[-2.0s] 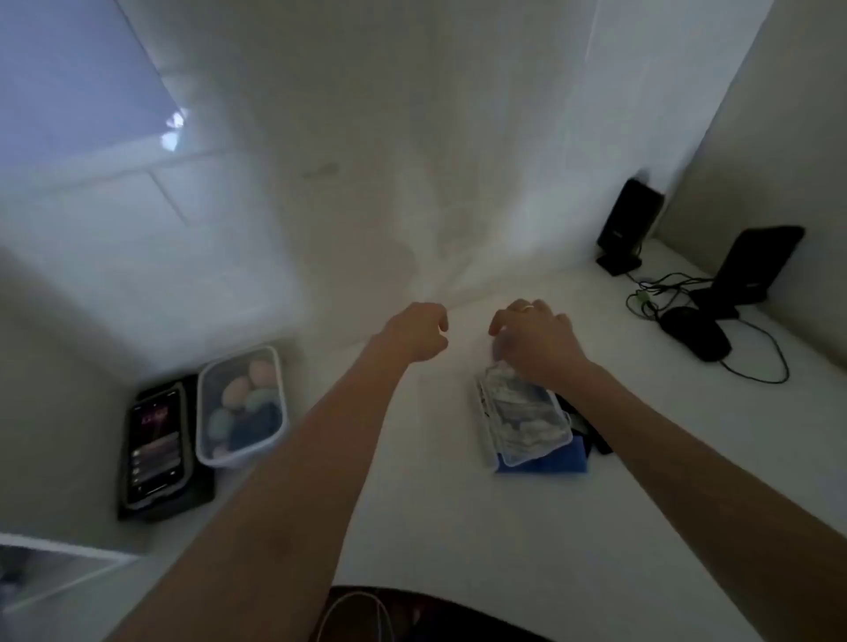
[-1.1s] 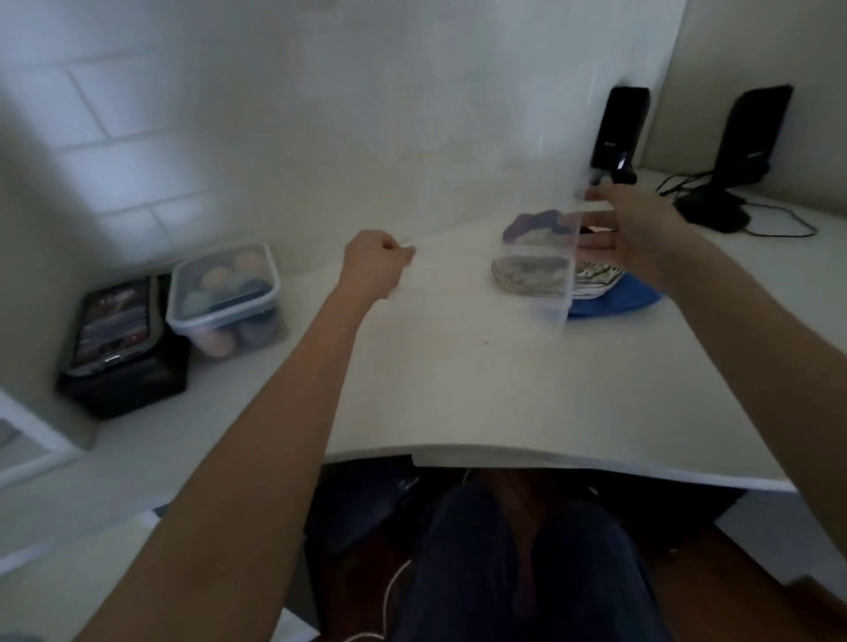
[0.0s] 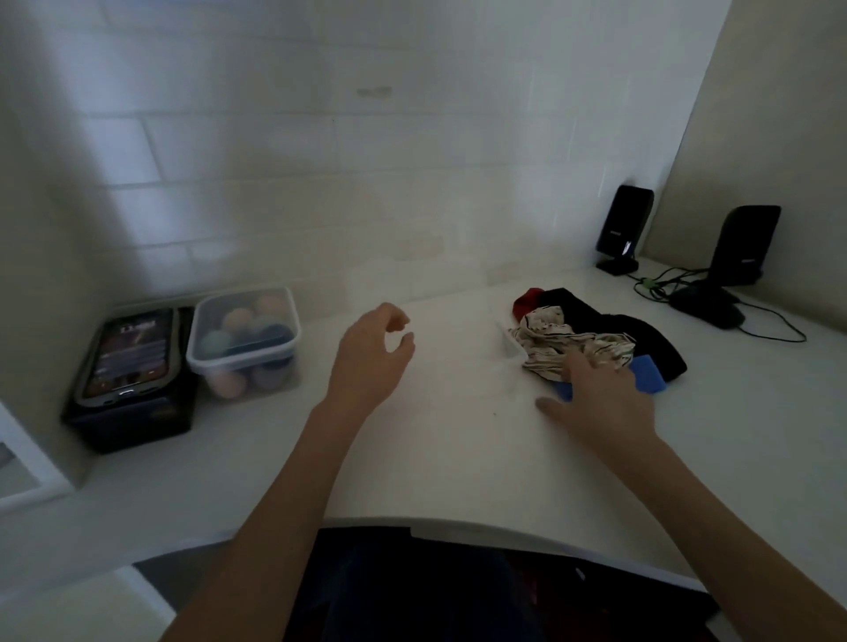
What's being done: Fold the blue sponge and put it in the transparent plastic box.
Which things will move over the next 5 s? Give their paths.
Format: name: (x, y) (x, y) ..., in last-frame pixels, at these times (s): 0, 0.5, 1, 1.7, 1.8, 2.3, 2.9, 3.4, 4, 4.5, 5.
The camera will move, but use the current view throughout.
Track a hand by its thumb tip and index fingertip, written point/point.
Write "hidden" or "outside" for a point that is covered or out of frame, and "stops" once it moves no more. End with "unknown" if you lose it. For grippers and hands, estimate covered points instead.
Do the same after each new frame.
blue sponge band: (629, 377) (547, 322) (449, 272) (420, 247) (412, 259) (404, 269) (412, 280) (413, 297) (398, 382) (397, 389) (397, 390)
left hand: (408, 334)/(405, 325) (420, 350)/(443, 311) (453, 298)/(450, 280) (384, 251)/(419, 295) (378, 253)/(414, 279) (399, 284)/(408, 266) (401, 278)/(419, 269) (412, 290)/(404, 306) (367, 334)/(374, 341) (371, 336)/(376, 340) (370, 340)/(377, 345)
right hand: (541, 390)/(569, 372) (560, 313)/(568, 319) (464, 233)/(456, 232) (413, 262)/(411, 244) (405, 277)/(405, 259) (402, 267)/(405, 260) (409, 267)/(427, 253) (415, 273)/(428, 279) (399, 373)/(397, 366) (394, 376)/(391, 378) (381, 382)/(387, 383)

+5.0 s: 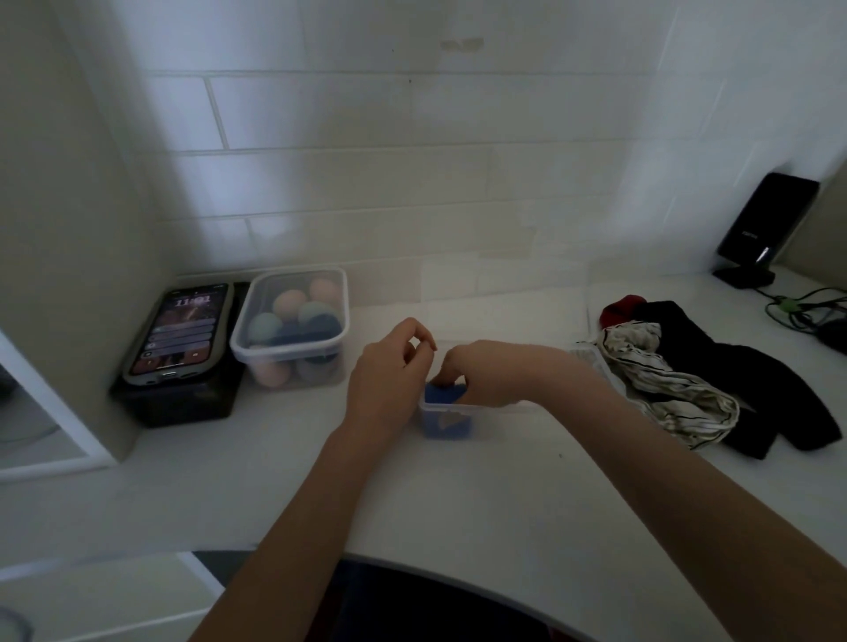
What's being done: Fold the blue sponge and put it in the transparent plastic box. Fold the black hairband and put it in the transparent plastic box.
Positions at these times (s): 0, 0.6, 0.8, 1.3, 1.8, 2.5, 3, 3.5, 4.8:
black hairband: (678, 331) (678, 331) (678, 331) (678, 331) (665, 327) (648, 278) (500, 328) (489, 306) (479, 299)
left hand: (423, 345)/(429, 352) (419, 340)/(428, 346) (421, 345)/(428, 349) (412, 337)/(422, 342) (416, 340)/(428, 349) (419, 337)/(430, 344) (485, 275)/(501, 258) (484, 258)/(518, 214) (489, 287)/(509, 283)
right hand: (429, 396)/(437, 394) (455, 390)/(447, 369) (446, 395)/(436, 383) (450, 380)/(435, 368) (636, 333)/(652, 313) (680, 272)/(672, 257) (526, 274)/(527, 233) (488, 313)/(479, 308) (499, 310)/(499, 310)

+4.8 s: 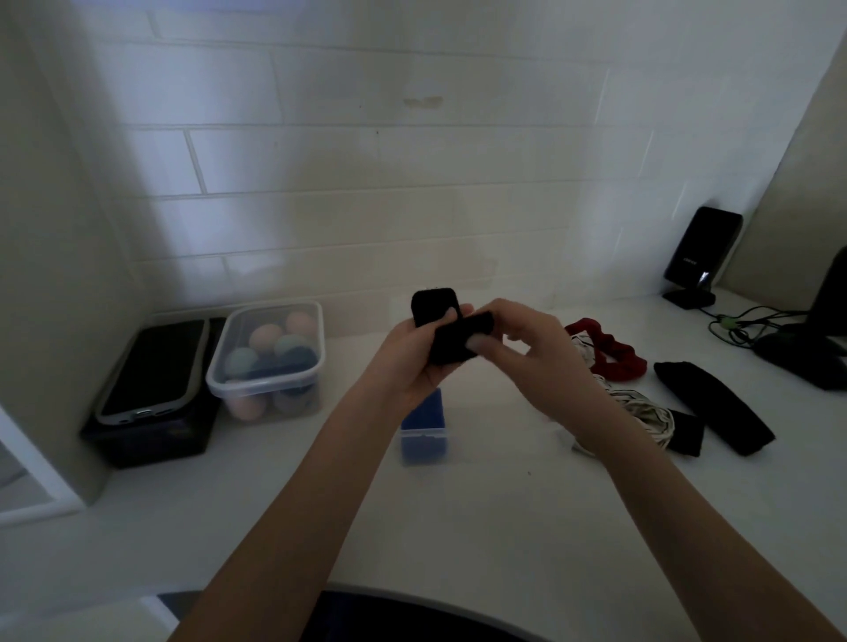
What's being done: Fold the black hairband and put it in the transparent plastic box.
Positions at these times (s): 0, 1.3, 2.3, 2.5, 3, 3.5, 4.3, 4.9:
black hairband: (446, 327) (484, 364) (458, 419) (459, 420) (457, 423) (462, 430) (489, 447) (489, 447)
black hairband: (715, 406) (715, 406) (715, 406) (715, 406) (715, 406) (715, 406) (715, 406) (677, 388)
left hand: (455, 316)/(473, 311) (455, 351)/(447, 360) (425, 421)/(444, 390) (426, 413)/(446, 397) (419, 405)/(433, 405) (431, 415)/(447, 425) (416, 372)/(443, 376) (456, 383)/(485, 391)
right hand: (463, 337)/(463, 337) (486, 331)/(509, 324) (460, 417)/(454, 395) (463, 413)/(450, 399) (455, 418)/(438, 412) (458, 425)/(449, 423) (486, 406)/(465, 364) (672, 410)/(675, 380)

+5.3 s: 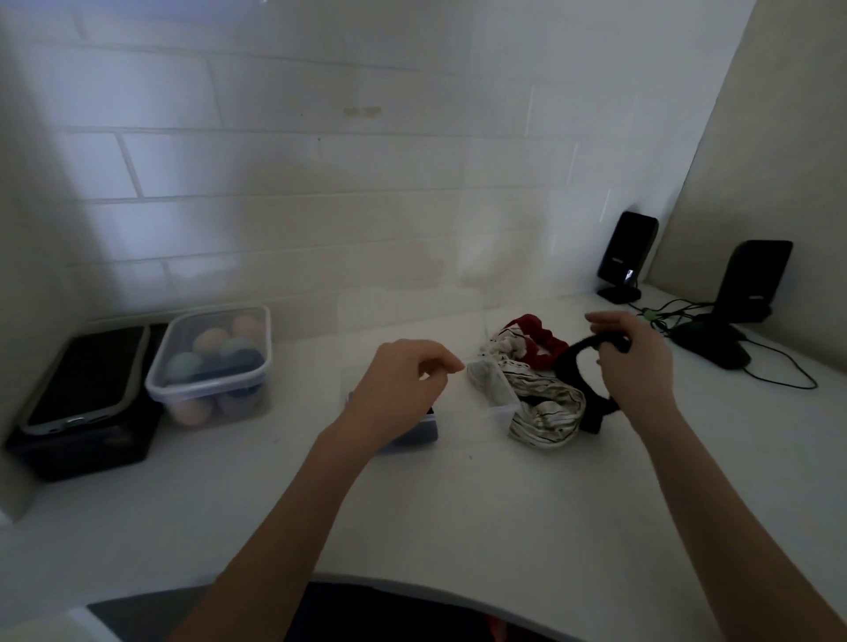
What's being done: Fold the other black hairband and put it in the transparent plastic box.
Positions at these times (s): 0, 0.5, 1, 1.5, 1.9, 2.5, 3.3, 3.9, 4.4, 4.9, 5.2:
black hairband: (577, 364) (486, 340) (454, 338) (434, 340) (420, 339) (416, 348) (442, 337) (441, 342) (452, 354) (453, 351) (444, 396)
left hand: (441, 366)/(462, 366) (482, 309)/(496, 313) (449, 293)/(476, 284) (433, 294)/(451, 296) (424, 294)/(444, 295) (410, 291)/(438, 305) (420, 293)/(452, 343) (453, 341)/(470, 333) (453, 357)/(474, 358) (443, 353)/(435, 357) (399, 388)/(406, 375)
right hand: (610, 350)/(587, 316) (510, 298)/(493, 283) (461, 327)/(474, 310) (480, 317)/(459, 303) (452, 375)/(418, 319) (450, 391)/(425, 371) (459, 349)/(442, 325) (451, 326)/(457, 335) (458, 333)/(474, 323) (462, 323)/(481, 319) (440, 374)/(462, 365)

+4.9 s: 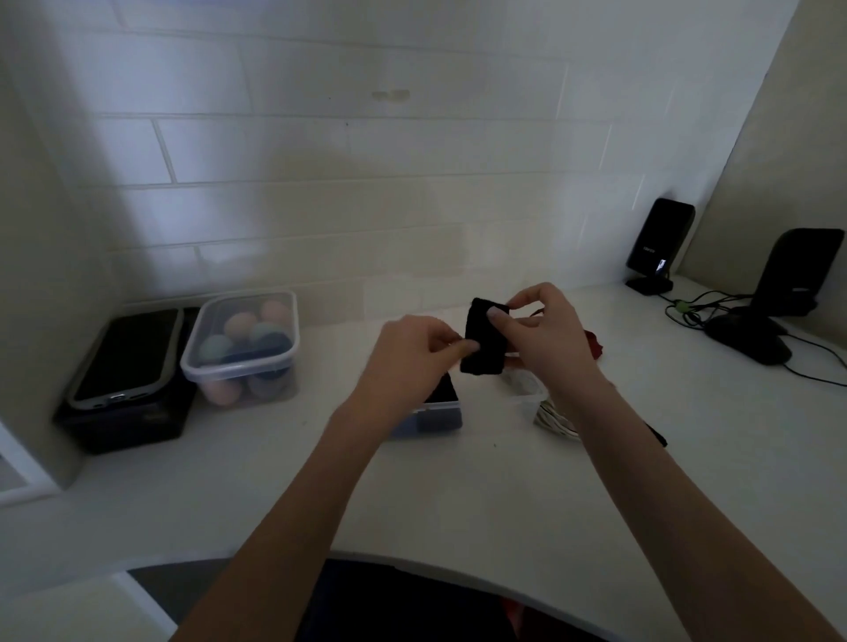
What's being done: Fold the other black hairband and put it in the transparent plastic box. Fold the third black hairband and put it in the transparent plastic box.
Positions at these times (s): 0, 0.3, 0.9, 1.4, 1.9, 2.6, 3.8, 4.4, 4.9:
black hairband: (486, 336) (471, 382) (461, 392) (457, 394) (458, 390) (482, 402) stops
black hairband: (658, 437) (658, 437) (658, 437) (658, 437) (658, 437) (658, 437) (573, 323) (497, 325) (484, 321)
left hand: (470, 341)/(461, 345) (423, 375)/(430, 362) (422, 386)/(455, 379) (428, 389)/(457, 393) (427, 390)/(460, 398) (411, 364)/(442, 367) (567, 319)/(579, 334) (503, 316)/(506, 322) (481, 323)/(494, 319)
right hand: (489, 310)/(509, 307) (465, 362)/(487, 353) (464, 380)/(464, 377) (469, 393)/(454, 383) (457, 395)/(447, 386) (581, 319)/(550, 305) (553, 286)/(548, 307) (527, 374)/(500, 334) (498, 352)/(494, 347)

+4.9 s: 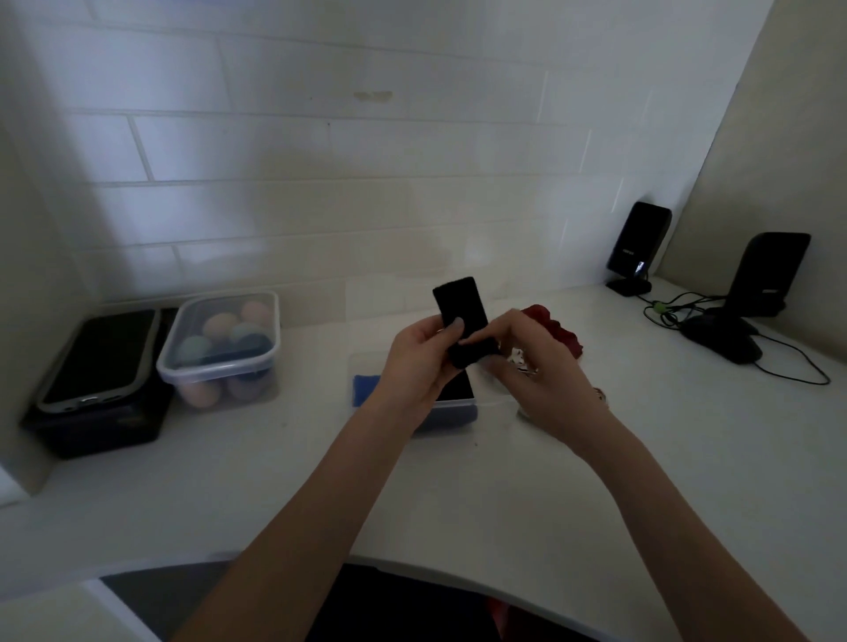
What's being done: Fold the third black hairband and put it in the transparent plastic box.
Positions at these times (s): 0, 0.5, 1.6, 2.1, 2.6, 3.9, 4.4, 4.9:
black hairband: (464, 322) (494, 339) (516, 376) (491, 361) (472, 389) (477, 398) (475, 396) (490, 401)
left hand: (462, 323)/(476, 319) (490, 357)/(500, 343) (511, 336)/(512, 360) (441, 374)/(447, 364) (442, 389)/(453, 389) (462, 396)/(462, 388) (459, 395)/(460, 390) (357, 333)/(372, 319)
right hand: (478, 353)/(474, 347) (495, 320)/(505, 324) (533, 319)/(516, 345) (491, 340)/(496, 324) (485, 366)/(477, 370) (483, 398)/(467, 392) (480, 401)/(467, 389) (537, 344)/(509, 350)

